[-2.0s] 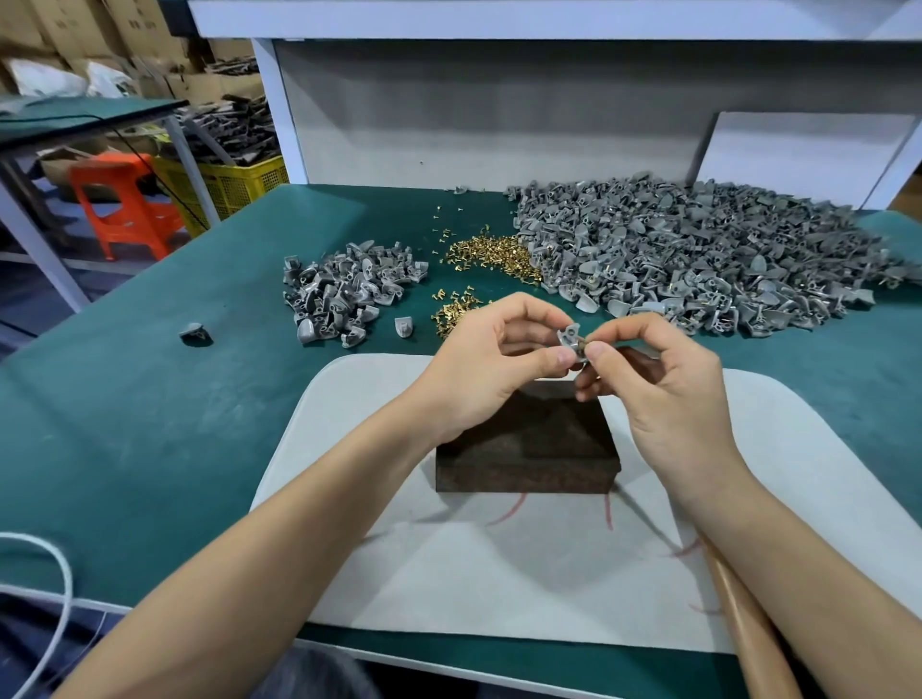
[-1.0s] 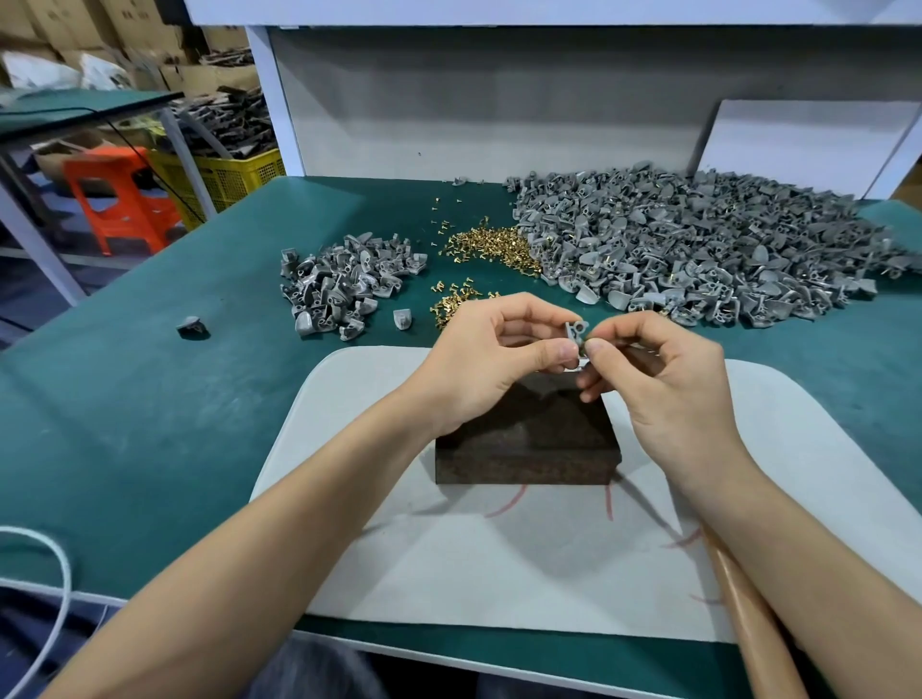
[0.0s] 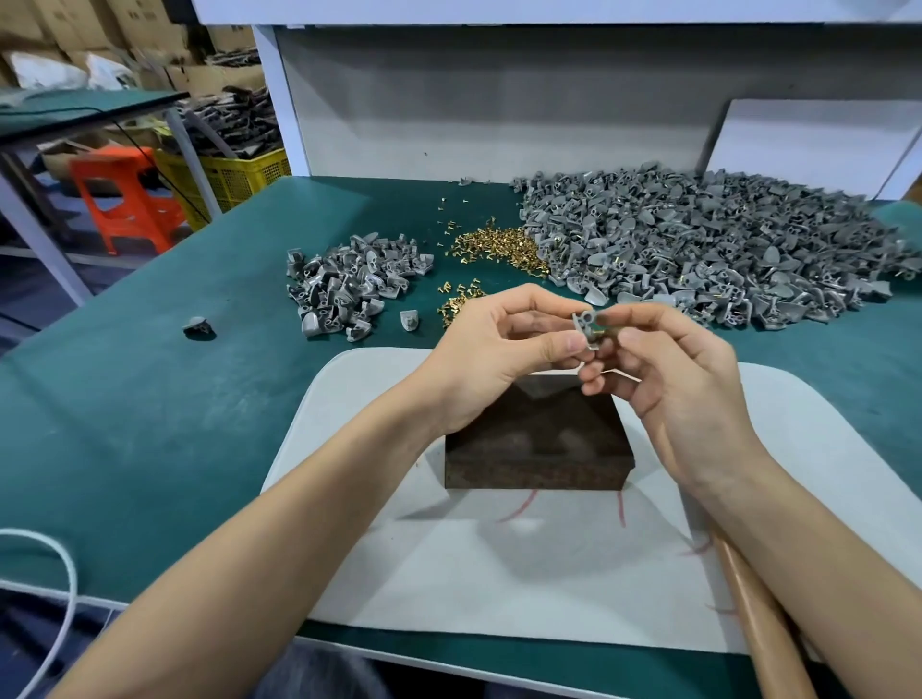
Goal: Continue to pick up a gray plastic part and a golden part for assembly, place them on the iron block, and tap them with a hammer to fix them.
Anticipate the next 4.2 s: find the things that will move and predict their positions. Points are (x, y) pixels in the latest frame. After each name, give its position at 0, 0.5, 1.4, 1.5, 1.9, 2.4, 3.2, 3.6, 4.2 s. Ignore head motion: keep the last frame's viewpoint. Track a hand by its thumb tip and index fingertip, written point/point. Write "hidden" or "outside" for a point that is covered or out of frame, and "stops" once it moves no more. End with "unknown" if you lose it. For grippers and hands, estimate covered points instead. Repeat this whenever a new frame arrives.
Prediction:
gray plastic part: (589, 330) (583, 326) (585, 340) (586, 340) (587, 338) (583, 333) (591, 347) stops
left hand: (580, 348)/(585, 320) (577, 341)/(591, 301) (576, 346)/(597, 323) (577, 347)/(598, 323) (575, 343)/(601, 314) (578, 343)/(594, 314) (580, 363)/(596, 333) stops
right hand: (615, 336)/(598, 323) (674, 307)/(706, 234) (592, 363)/(601, 361) (594, 365)/(606, 362) (642, 327)/(645, 321) (643, 310)/(630, 318) (594, 354)/(599, 357) (596, 356)/(604, 366) (590, 360)/(600, 369)

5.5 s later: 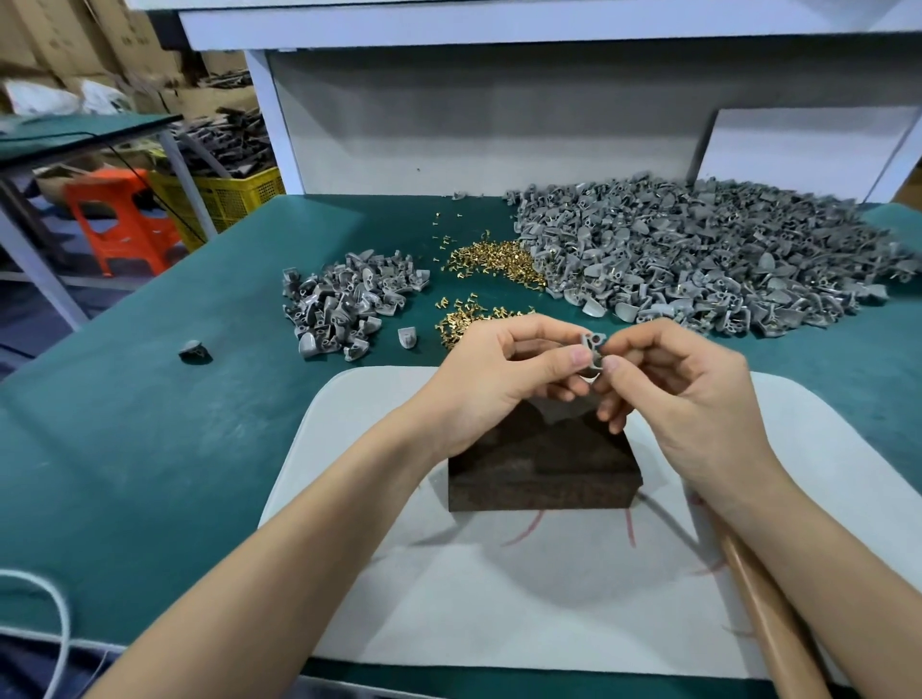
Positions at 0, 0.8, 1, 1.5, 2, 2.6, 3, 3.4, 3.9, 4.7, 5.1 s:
hammer with wooden handle: (736, 552) (736, 552) (736, 552) (736, 552) (736, 552) (736, 552) (780, 533) outside outside outside outside
gray plastic part: (592, 353) (595, 356) (599, 358) (602, 366) (579, 383) (558, 420) (566, 426) (555, 440) (555, 441) (564, 440) (564, 440)
small golden rivet: hidden hidden hidden hidden hidden (563, 413) (566, 418) (557, 431) (554, 433) (561, 432) (565, 432)
left hand: (583, 358)/(595, 346) (587, 372)/(601, 343) (593, 375)/(604, 350) (595, 385)/(607, 358) (575, 409)/(574, 376) (468, 329)/(472, 317) (558, 428)/(552, 417) (545, 438)/(544, 433) (536, 433)/(545, 433) (548, 433)/(539, 440) (551, 431)/(538, 441)
right hand: (599, 362)/(603, 355) (596, 364)/(602, 364) (599, 369)/(604, 369) (600, 369)/(604, 378) (587, 374)/(596, 381) (600, 364)/(607, 380) (665, 389)/(687, 406) (614, 348)/(627, 405) (595, 382)/(641, 421) (589, 381)/(641, 426) (583, 353)/(627, 411)

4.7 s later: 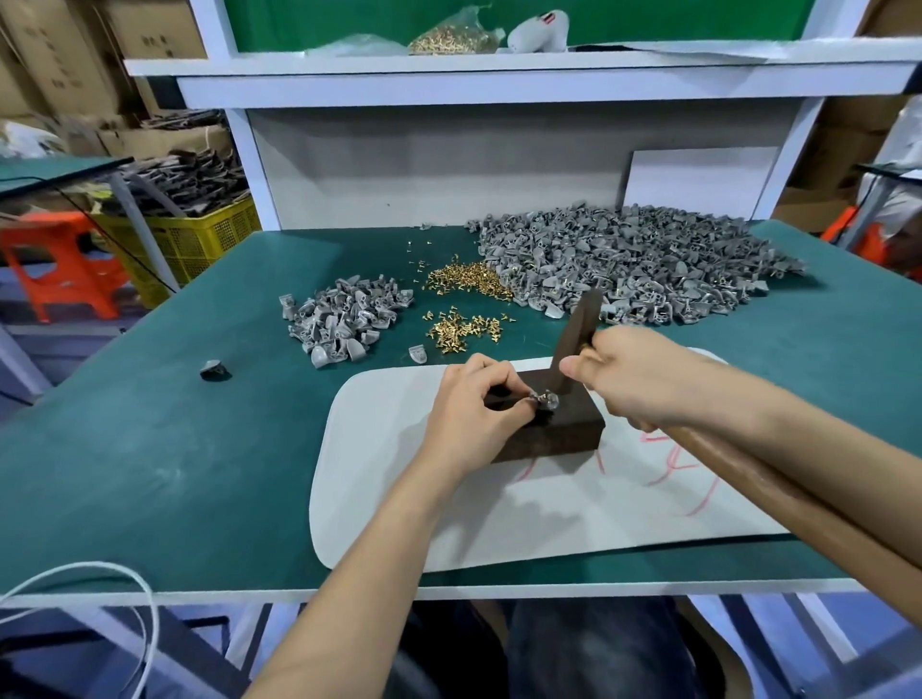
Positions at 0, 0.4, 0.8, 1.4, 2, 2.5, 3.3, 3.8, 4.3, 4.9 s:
hammer with wooden handle: (756, 486) (759, 475) (754, 477) (740, 475) (762, 500) (719, 502) (662, 531) (680, 506) (658, 515) (669, 510)
right hand: (561, 354)/(599, 379) (555, 333)/(589, 368) (565, 344)/(598, 381) (547, 349)/(579, 384) (552, 352)/(580, 389) (561, 360)/(570, 380) (520, 380)/(527, 378) (532, 387)/(544, 393) (527, 382)/(534, 390) (528, 385)/(533, 384)

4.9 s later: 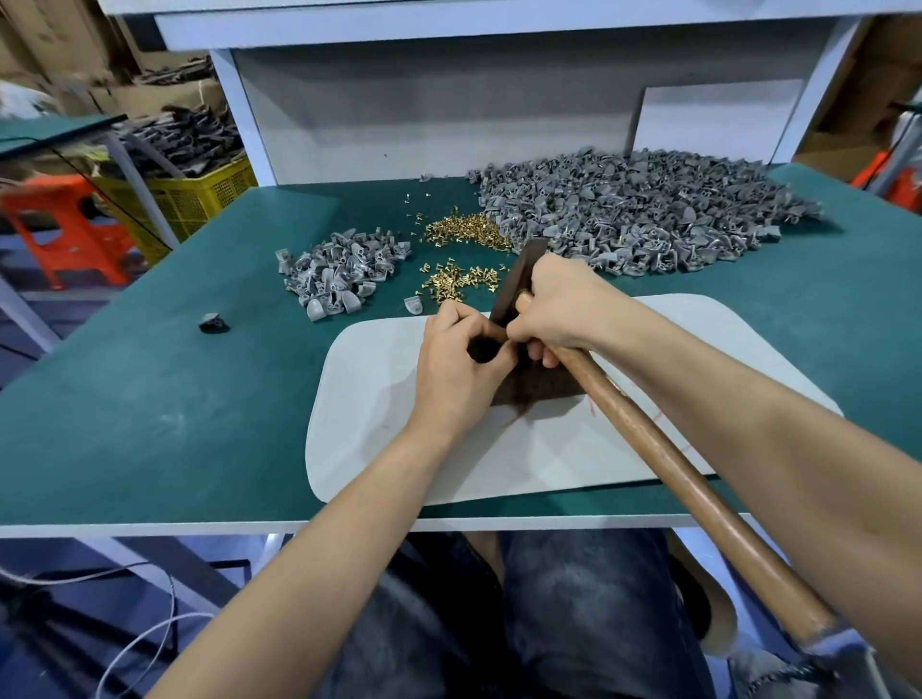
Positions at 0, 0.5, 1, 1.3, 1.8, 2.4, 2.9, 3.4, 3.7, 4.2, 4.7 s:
hammer with wooden handle: (655, 450) (641, 457) (626, 460) (633, 459) (729, 424) (721, 407) (736, 355) (682, 384) (670, 391) stops
gray plastic part: hidden hidden hidden hidden (526, 342) (527, 342) (526, 340) (526, 337) (503, 310) hidden hidden
small golden rivet: hidden hidden hidden hidden (524, 336) (524, 337) (523, 334) (522, 331) (501, 306) hidden hidden
left hand: (508, 343)/(504, 345) (513, 341)/(506, 345) (512, 341)/(505, 342) (512, 338)/(508, 335) (508, 340)/(509, 339) (510, 340)/(510, 341) (512, 339)/(511, 344) (512, 340)/(513, 344) (487, 317)/(489, 321) (520, 240)/(517, 233) (485, 269)/(486, 258)
right hand: (520, 332)/(524, 330) (515, 331)/(517, 330) (512, 330)/(524, 334) (521, 327)/(528, 334) (553, 286)/(565, 319) (559, 280)/(580, 310) (591, 238)/(603, 258) (592, 300)/(597, 326) (598, 303)/(613, 329) stops

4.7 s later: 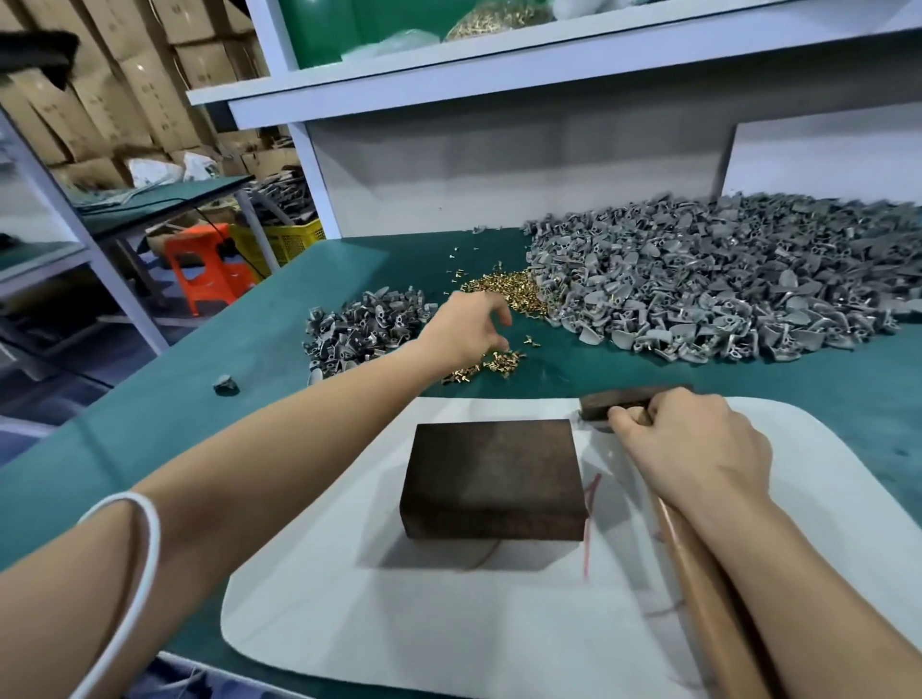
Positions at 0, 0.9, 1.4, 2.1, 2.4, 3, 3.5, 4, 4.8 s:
gray plastic part: hidden (434, 370) (524, 391) (517, 413) (519, 413) (509, 408) (515, 377) stops
left hand: (502, 344)/(504, 330) (430, 365)/(436, 365) (517, 379)/(510, 350) (525, 383)/(525, 350) (523, 386)/(507, 384) (523, 379)/(514, 379) (519, 388)/(523, 374) (527, 390)/(530, 357) (529, 403)/(517, 368)
right hand: (626, 399)/(648, 433) (629, 372)/(650, 388) (535, 376)/(521, 365) (517, 390)/(518, 391) (517, 390)/(515, 390) (518, 384)/(518, 385) (539, 376)/(538, 378) stops

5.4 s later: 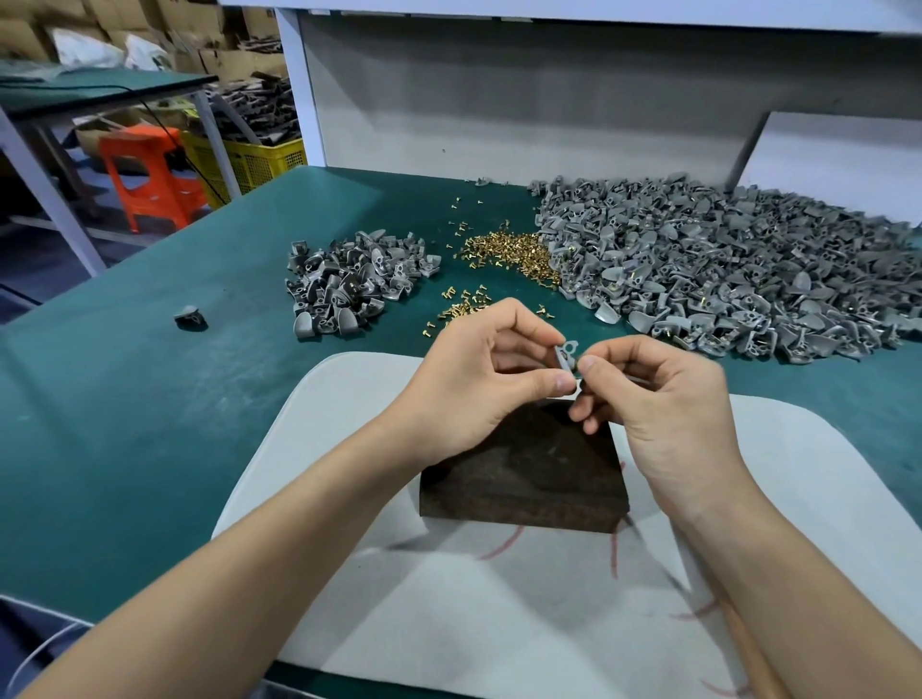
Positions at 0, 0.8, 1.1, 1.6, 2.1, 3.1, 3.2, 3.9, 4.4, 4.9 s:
hammer with wooden handle: (730, 617) (730, 617) (730, 617) (730, 617) (730, 617) (730, 617) (730, 617) (730, 617) (736, 610) (875, 675)
gray plastic part: (568, 360) (571, 348) (572, 349) (574, 357) (576, 359) (576, 366) (576, 367) (576, 359) (531, 404) (528, 439)
small golden rivet: hidden (585, 355) (585, 355) hidden hidden hidden hidden (590, 361) (530, 400) (529, 432)
left hand: (569, 390)/(559, 350) (568, 378)/(558, 340) (571, 377)/(559, 339) (573, 388)/(569, 344) (574, 390)/(571, 346) (571, 396)/(568, 355) (572, 399)/(569, 358) (574, 387)/(562, 344) (518, 412)/(510, 402) (509, 433)/(509, 429)
right hand: (577, 359)/(577, 368) (596, 353)/(586, 357) (586, 355)/(581, 360) (582, 358)/(584, 366) (581, 361)/(588, 367) (579, 365)/(589, 374) (579, 372)/(589, 377) (619, 356)/(594, 368) (635, 429)/(683, 458) (666, 410)/(694, 422)

